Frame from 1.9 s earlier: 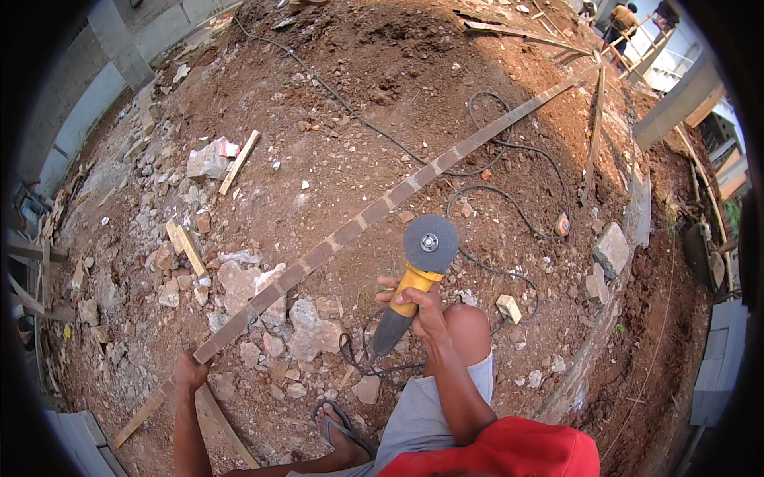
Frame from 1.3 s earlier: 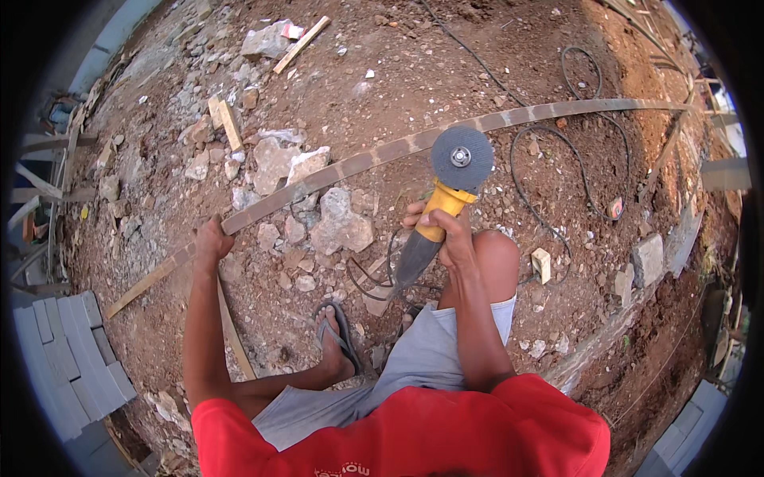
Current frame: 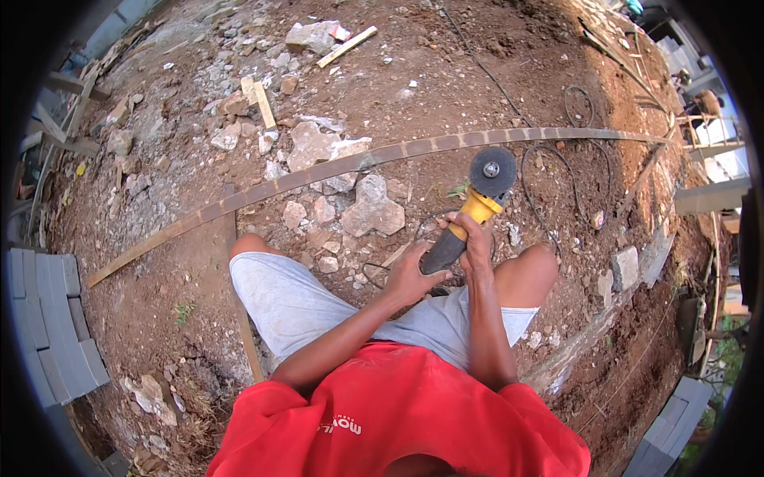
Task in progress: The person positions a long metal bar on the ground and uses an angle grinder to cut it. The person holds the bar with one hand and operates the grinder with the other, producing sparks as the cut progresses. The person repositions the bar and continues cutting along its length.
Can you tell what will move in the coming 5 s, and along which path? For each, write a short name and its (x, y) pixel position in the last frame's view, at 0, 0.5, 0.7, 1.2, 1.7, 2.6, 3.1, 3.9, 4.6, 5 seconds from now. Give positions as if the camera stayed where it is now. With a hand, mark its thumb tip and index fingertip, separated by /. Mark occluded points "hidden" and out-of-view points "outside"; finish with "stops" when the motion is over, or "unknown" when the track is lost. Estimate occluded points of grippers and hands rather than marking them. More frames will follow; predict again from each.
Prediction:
yellow and black angle grinder: (473, 212) (449, 221) (445, 212) (434, 209) (443, 209) (451, 212) (453, 202) (431, 206) (427, 205) (422, 203)
long rusty metal bar: (392, 153) (392, 153) (392, 153) (392, 153) (392, 153) (392, 153) (378, 153) (371, 149) stops
left hand: (448, 275)/(432, 246) (418, 286)/(416, 265) (410, 278)/(409, 258) (406, 276)/(400, 252) (414, 273)/(411, 249) (429, 286)/(425, 255) (307, 184)/(303, 165) (326, 185)/(315, 187) (323, 182)/(314, 184) (313, 184)/(314, 176)
right hand: (455, 215)/(457, 209) (432, 224)/(437, 220) (429, 214)/(431, 212) (417, 215)/(421, 210) (426, 211)/(431, 206) (433, 216)/(436, 212) (433, 215)/(439, 204) (416, 217)/(423, 203) (412, 218)/(418, 206) (407, 215)/(413, 203)

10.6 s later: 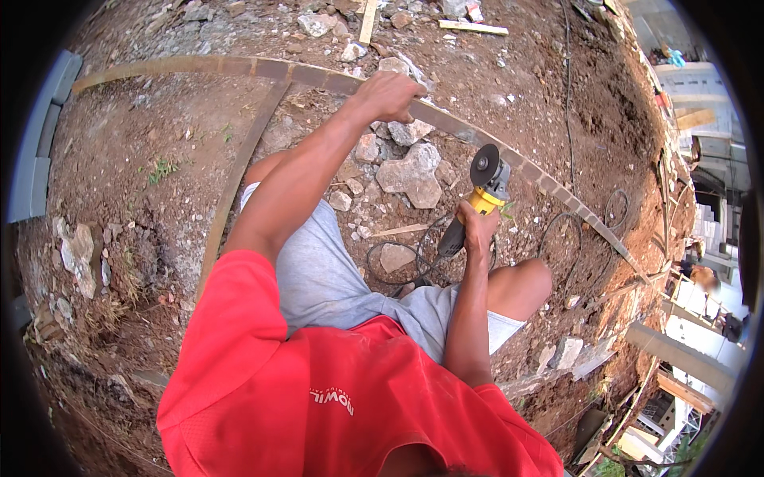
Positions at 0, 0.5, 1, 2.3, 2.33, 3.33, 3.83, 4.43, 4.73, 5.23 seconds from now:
right hand: (461, 203)/(472, 196) (462, 198)/(474, 192) (461, 196)/(475, 189) (458, 197)/(473, 189) (458, 197)/(473, 189) (459, 188)/(473, 183) stops

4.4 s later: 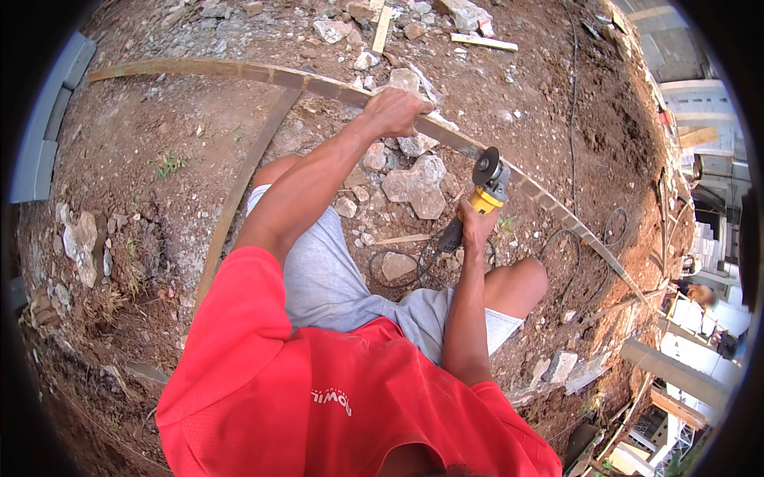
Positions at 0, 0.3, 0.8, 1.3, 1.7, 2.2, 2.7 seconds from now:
yellow and black angle grinder: (481, 203) (482, 202) (482, 201) (493, 208) (489, 217) (481, 214) (480, 213)
left hand: (412, 130)/(428, 110) (412, 130)/(429, 110) (413, 130)/(429, 111) (418, 115)/(432, 106) (413, 113)/(421, 106) (407, 120)/(410, 116) (404, 118)/(409, 117)
right hand: (464, 199)/(477, 194) (464, 198)/(479, 193) (464, 198)/(477, 194) (473, 203)/(484, 198) (472, 212)/(481, 209) (464, 211)/(474, 206) (463, 210)/(475, 204)

